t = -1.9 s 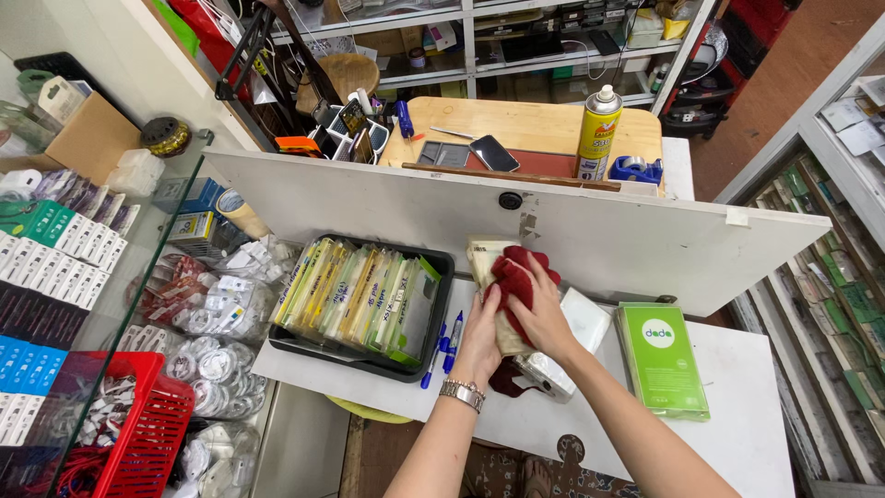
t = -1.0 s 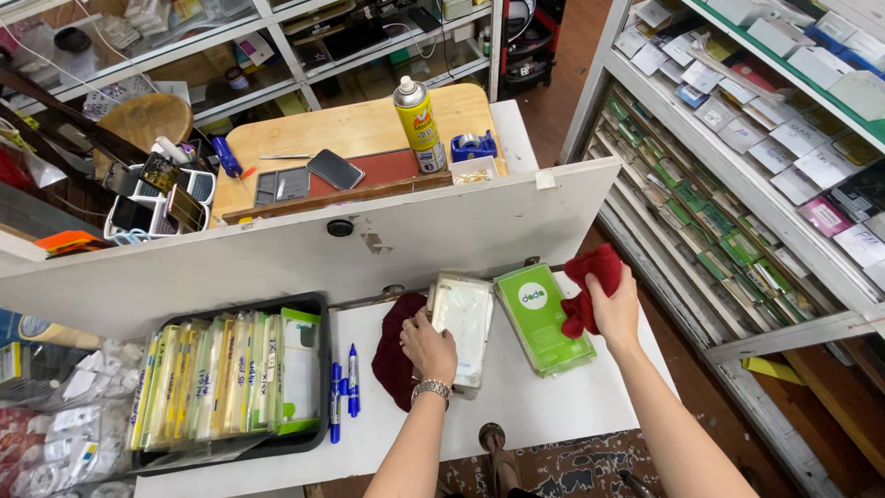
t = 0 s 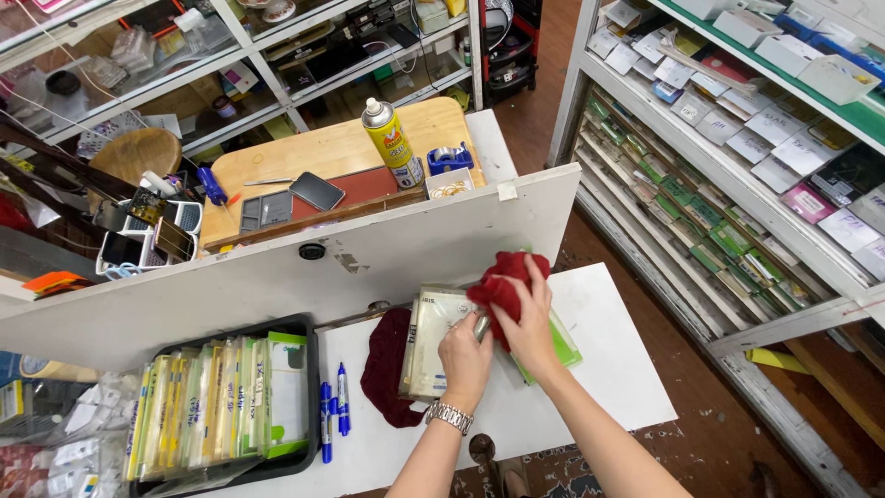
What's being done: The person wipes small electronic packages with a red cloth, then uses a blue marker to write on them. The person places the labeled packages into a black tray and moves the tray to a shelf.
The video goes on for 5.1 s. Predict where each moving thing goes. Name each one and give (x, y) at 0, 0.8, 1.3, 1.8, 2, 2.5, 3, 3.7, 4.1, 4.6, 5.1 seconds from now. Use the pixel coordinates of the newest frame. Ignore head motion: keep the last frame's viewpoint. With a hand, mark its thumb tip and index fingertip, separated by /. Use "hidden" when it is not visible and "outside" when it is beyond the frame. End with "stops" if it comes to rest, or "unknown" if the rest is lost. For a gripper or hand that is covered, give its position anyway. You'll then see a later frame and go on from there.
red cloth: (507, 284) (529, 311) (512, 315) (448, 311) (437, 294) (441, 293) (527, 278) (566, 332) (557, 341) (554, 350) (532, 364)
green dodo package: (492, 318) (476, 308) (454, 307) (448, 292) (428, 327) (424, 332) (441, 334) (463, 334) stops
green dodo package: (553, 343) (553, 343) (553, 343) (553, 343) (553, 343) (553, 343) (553, 343) (518, 325) (518, 318) (506, 303) (484, 334)
left hand: (488, 333)/(482, 321) (432, 322)/(423, 312) (435, 345)/(438, 325) (423, 342)/(429, 329) (428, 345)/(427, 337) (411, 356)/(413, 339) (428, 362)/(428, 351) (513, 360)/(505, 337) (514, 339)/(499, 332) (519, 315)/(510, 312) (486, 337)/(484, 322)
right hand: (497, 310)/(501, 280) (503, 315)/(499, 299) (487, 318)/(493, 295) (433, 342)/(443, 301) (415, 341)/(406, 308) (441, 319)/(442, 286) (534, 266)/(548, 255) (565, 307)/(567, 304) (550, 319)/(549, 324) (542, 334)/(539, 329) (525, 335)/(520, 334)

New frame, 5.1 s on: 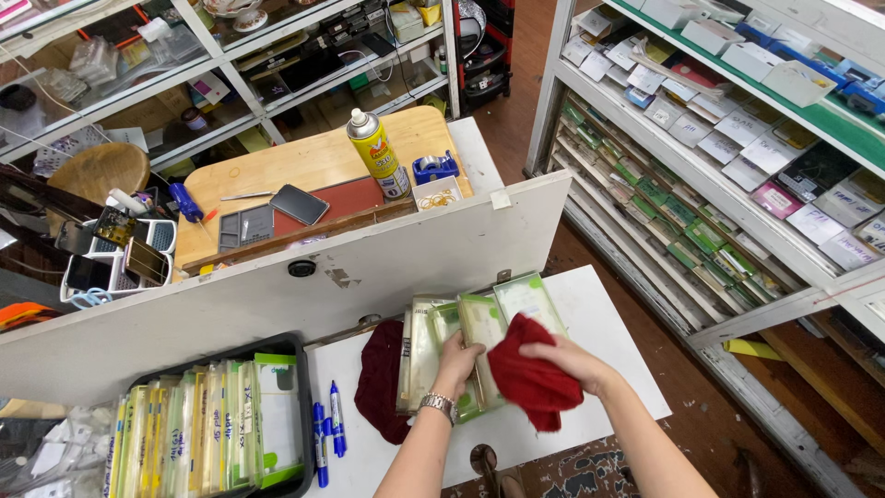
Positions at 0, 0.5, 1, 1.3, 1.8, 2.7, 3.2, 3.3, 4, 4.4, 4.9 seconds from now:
red cloth: (532, 371) (527, 297) (472, 304) (488, 322) (468, 382) (447, 315) (431, 350) (436, 352) (530, 334) (603, 327) (589, 319)
green dodo package: (483, 343) (475, 359) (429, 349) (412, 340) (410, 345) (436, 366) (386, 345) (371, 347) (451, 332) (513, 343) (531, 349)
green dodo package: (530, 307) (530, 307) (530, 307) (530, 307) (530, 307) (530, 307) (530, 307) (530, 307) (530, 307) (530, 307) (553, 313)
left hand: (482, 345)/(479, 329) (464, 352)/(465, 324) (422, 336)/(420, 307) (406, 329)/(407, 310) (388, 311)/(424, 299) (428, 323)/(418, 319) (364, 323)/(365, 330) (347, 326)/(362, 331) (453, 320)/(413, 311) (512, 326)/(479, 308) (524, 326)/(525, 324)
right hand: (525, 341)/(518, 341) (518, 291)/(527, 272) (472, 313)/(476, 286) (488, 321)/(477, 311) (467, 349)/(458, 347) (451, 323)/(458, 298) (437, 376)/(432, 330) (432, 375)/(434, 326) (532, 353)/(538, 307) (599, 320)/(612, 308) (571, 319)/(586, 298)

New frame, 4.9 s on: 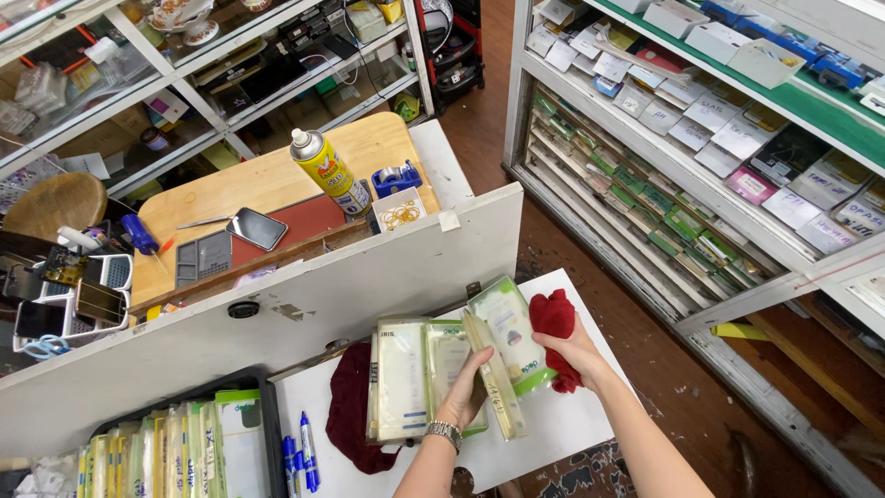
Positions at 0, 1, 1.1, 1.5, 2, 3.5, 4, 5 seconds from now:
red cloth: (556, 332) (528, 346) (481, 359) (504, 315) (374, 420) (444, 430) (467, 419) outside
green dodo package: (494, 373) (520, 386) stops
green dodo package: (514, 333) (471, 317) (453, 319) (441, 367) (380, 357) (424, 408) (353, 382) (140, 493)
left hand: (488, 347)/(493, 340) (480, 352)/(478, 327) (465, 365)/(454, 326) (437, 402)/(438, 361) (389, 355)/(404, 330) (390, 386)/(384, 362) (340, 396)/(328, 396) outside
right hand: (537, 335)/(553, 309) (531, 324)/(538, 301) (499, 328)/(509, 297) (522, 271)/(550, 254) (407, 367)/(422, 338) (463, 357)/(452, 369) (468, 332)/(483, 304) (313, 459)/(295, 456)

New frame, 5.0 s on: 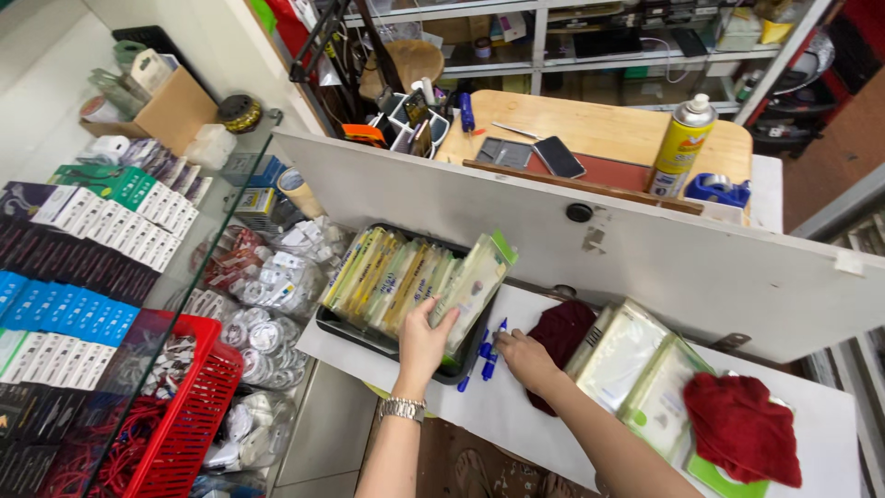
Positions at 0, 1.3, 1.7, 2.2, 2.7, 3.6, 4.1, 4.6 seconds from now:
green dodo package: (472, 288) (520, 288) (524, 288) (524, 286) (519, 272) (467, 262) (471, 261) (474, 265)
blue marker: (495, 347) (557, 304) (539, 305) (548, 300) (546, 279) (488, 251) (499, 253) (484, 272)
left hand: (458, 310)/(442, 295) (501, 316)/(498, 297) (501, 318)/(497, 300) (504, 316)/(500, 297) (498, 300)/(493, 283) (455, 291)/(447, 274) stops
right hand: (512, 360)/(498, 347) (518, 309)/(524, 298) (502, 311)/(508, 308) (506, 307)/(515, 305) (506, 284)/(510, 277) (456, 262)/(463, 259) (465, 263)/(473, 262) (453, 281)/(463, 278)

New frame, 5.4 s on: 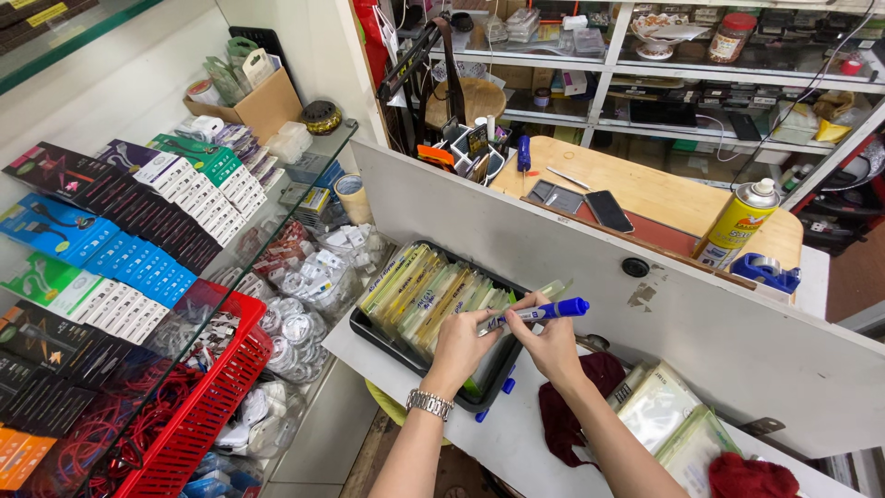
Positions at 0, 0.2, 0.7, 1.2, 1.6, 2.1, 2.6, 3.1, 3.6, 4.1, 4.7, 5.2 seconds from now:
green dodo package: (696, 448) (696, 448) (696, 448) (696, 448) (696, 448) (696, 448) (696, 448) (696, 448) (696, 448) (727, 474) (748, 452) (704, 393)
green dodo package: (524, 306) (522, 306) (515, 304) (469, 297) (437, 283) (437, 286) (498, 333) (492, 342) (496, 340) (515, 338) stops
blue marker: (545, 313) (543, 313) (542, 308) (537, 291) (484, 287) (485, 280) (541, 322) (524, 331) (533, 342) (725, 433) (788, 489) (751, 408)
left hand: (502, 330)/(496, 310) (501, 331)/(496, 312) (495, 329)/(488, 311) (453, 321)/(446, 305) (430, 312)/(419, 296) (426, 316)/(418, 297) (487, 363)/(479, 338) (449, 356)/(440, 377) (470, 360)/(424, 357) (667, 413)/(663, 400) (713, 480)/(698, 452) (654, 415)/(650, 396)
right hand: (507, 314)/(515, 314) (506, 313)/(515, 315) (503, 308)/(513, 308) (502, 278)/(502, 271) (464, 277)/(466, 266) (467, 272)/(470, 260) (525, 317)/(529, 304) (506, 323)/(516, 314) (518, 326)/(528, 317) (711, 409)/(728, 401) (767, 472)/(779, 446) (703, 396)/(701, 389)

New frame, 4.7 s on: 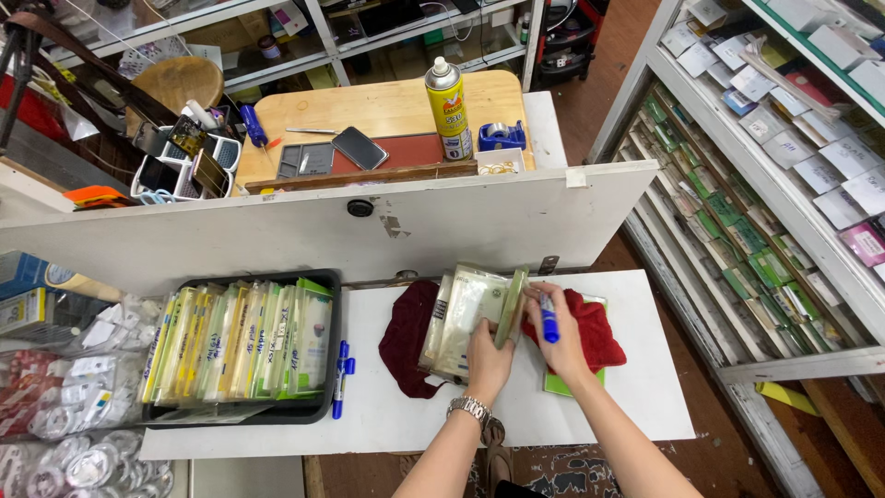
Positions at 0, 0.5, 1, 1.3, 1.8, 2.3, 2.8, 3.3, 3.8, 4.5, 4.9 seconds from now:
green dodo package: (512, 308) (416, 307) (347, 322) (346, 320) (350, 315) (349, 315) (294, 355) (190, 395) (185, 391) (194, 412) (194, 412)
blue marker: (548, 317) (470, 288) (394, 304) (391, 301) (397, 291) (391, 293) (335, 327) (218, 402) (218, 402) (249, 337) (350, 306)
flat clear and white packet: hidden hidden hidden hidden hidden hidden hidden (180, 442) (173, 422) (163, 394) (272, 318)
left hand: (512, 339)/(497, 323) (417, 337)/(410, 320) (356, 346)/(350, 331) (355, 344)/(348, 334) (353, 345)/(347, 335) (350, 348)/(345, 343) (280, 387)/(275, 365) (152, 410)/(85, 399) (191, 407)/(201, 420) (164, 399)/(162, 401) (303, 342)/(296, 334)
right hand: (531, 314)/(531, 288) (432, 301)/(433, 294) (357, 325)/(363, 317) (355, 321)/(363, 315) (359, 309)/(367, 305) (353, 314)/(362, 310) (309, 349)/(292, 325) (226, 387)/(216, 365) (227, 391)/(224, 368) (226, 337)/(240, 318) (333, 304)/(344, 294)

